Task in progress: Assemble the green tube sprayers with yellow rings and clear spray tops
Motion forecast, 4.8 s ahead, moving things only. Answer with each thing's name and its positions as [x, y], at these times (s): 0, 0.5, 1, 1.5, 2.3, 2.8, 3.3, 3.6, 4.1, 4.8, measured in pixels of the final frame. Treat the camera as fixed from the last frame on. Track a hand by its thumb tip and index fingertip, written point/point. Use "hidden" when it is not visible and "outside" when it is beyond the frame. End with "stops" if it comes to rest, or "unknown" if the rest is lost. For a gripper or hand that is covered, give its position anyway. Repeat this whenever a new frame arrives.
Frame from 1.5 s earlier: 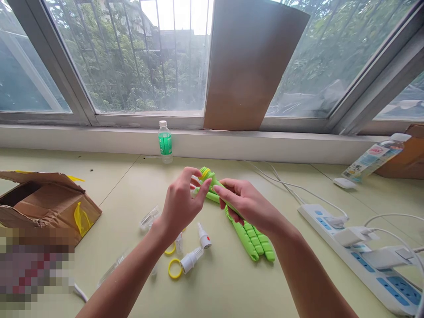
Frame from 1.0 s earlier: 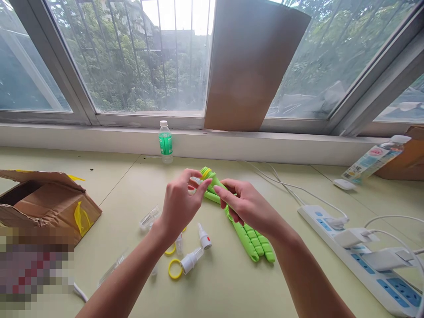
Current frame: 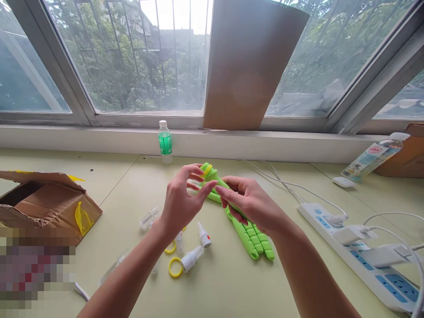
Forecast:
left hand: [217, 185]/[205, 176] [216, 186]/[204, 179] [212, 185]/[205, 180] stops
right hand: [217, 188]/[224, 202] [218, 186]/[223, 203] [220, 185]/[219, 199] [226, 182]/[218, 196] [224, 177]/[231, 200] [224, 178]/[227, 202] [225, 177]/[224, 201] [226, 177]/[222, 199] [222, 185]/[219, 191] [220, 185]/[222, 202]

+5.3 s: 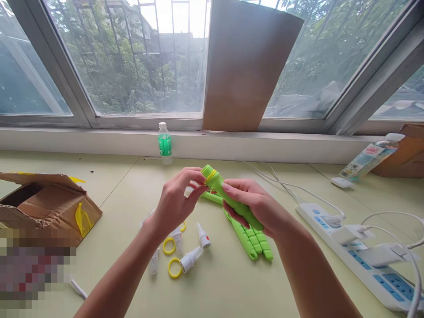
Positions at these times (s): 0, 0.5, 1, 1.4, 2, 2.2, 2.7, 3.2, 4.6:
green tube sprayer body: [232, 198] [223, 195] [229, 198] [227, 198] [227, 197] [226, 198] [229, 199] [228, 199] [224, 201]
right hand: [222, 184]/[225, 201] [217, 184]/[219, 198] [219, 182]/[222, 201] [213, 192]/[215, 195] [216, 185]/[214, 198] [217, 183]/[216, 200] [211, 194]/[211, 194] [214, 188]/[208, 193] [210, 187]/[209, 199]

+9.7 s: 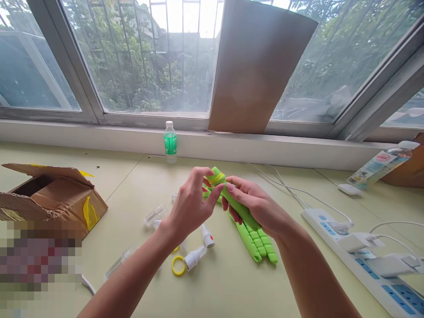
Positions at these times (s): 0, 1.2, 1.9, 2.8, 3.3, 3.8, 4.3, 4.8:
left hand: [222, 189]/[215, 177] [226, 190]/[217, 182] [229, 192]/[217, 184] [221, 187]/[214, 182] [219, 185]/[215, 182] [215, 183]/[209, 183] [197, 201]/[189, 204] [200, 222]/[199, 211]
right hand: [225, 184]/[221, 194] [228, 181]/[224, 199] [230, 181]/[227, 198] [225, 190]/[224, 197] [229, 182]/[226, 201] [230, 181]/[229, 201] stops

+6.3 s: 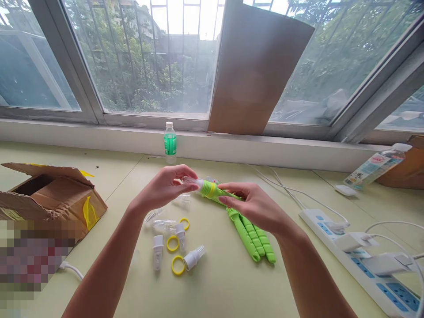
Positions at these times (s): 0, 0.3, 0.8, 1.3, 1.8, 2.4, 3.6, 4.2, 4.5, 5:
green tube sprayer body: [224, 196] [224, 200] [228, 200] [233, 195] [237, 194] [232, 196] [226, 196] stops
yellow ring: [212, 190] [213, 192] [219, 192] [226, 186] [228, 184] [222, 189] [216, 192] [212, 191] stops
white spray nozzle with red mark: [194, 183] [199, 179] [204, 177] [209, 168] [214, 168] [205, 178] [202, 184] stops
clear ribbed cap: [182, 201] [182, 201] [183, 200] [184, 199] [187, 181] [184, 173] [194, 180] stops
left hand: [201, 186]/[198, 182] [205, 182]/[205, 175] [207, 187]/[205, 161] [186, 206]/[189, 195] [192, 187]/[186, 179] [184, 163]/[180, 171] [204, 180]/[198, 168] [200, 183]/[196, 167] stops
right hand: [219, 197]/[214, 192] [214, 200]/[215, 203] [216, 202]/[221, 208] [219, 197]/[223, 203] [223, 194]/[228, 201] [219, 199]/[218, 203] [220, 206]/[221, 197] [222, 207]/[225, 199] [223, 201]/[224, 202] [225, 195]/[233, 208]

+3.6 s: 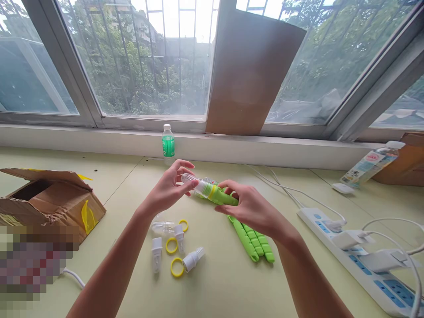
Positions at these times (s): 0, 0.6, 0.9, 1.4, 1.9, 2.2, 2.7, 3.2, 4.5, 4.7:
green tube sprayer body: [223, 197] [223, 199] [223, 196] [223, 197] [221, 196] [219, 197] [221, 196] [215, 196] [206, 194] [203, 194]
yellow ring: [213, 193] [210, 192] [210, 190] [210, 191] [207, 191] [204, 194] [205, 194] [201, 194] [197, 193] [191, 191]
white spray nozzle with red mark: [198, 185] [196, 185] [196, 184] [196, 185] [192, 185] [190, 191] [190, 190] [188, 189] hidden hidden
clear ribbed cap: [191, 182] [190, 181] [190, 182] [189, 182] [185, 183] [186, 189] [187, 189] [186, 188] [185, 191] [183, 190]
left hand: [201, 181]/[195, 170] [196, 184]/[193, 169] [197, 185]/[193, 170] [196, 185]/[193, 171] [191, 182]/[190, 172] [195, 178]/[192, 184] [197, 178]/[195, 182] [196, 173]/[189, 184] [191, 170]/[189, 185] [183, 167]/[182, 179]
right hand: [218, 207]/[218, 198] [219, 208]/[222, 200] [220, 201]/[221, 203] [221, 196]/[230, 209] [217, 203]/[216, 197] [216, 205]/[213, 202] [218, 203]/[211, 198] [214, 203]/[206, 197] [213, 197]/[202, 189] [207, 199]/[199, 189]

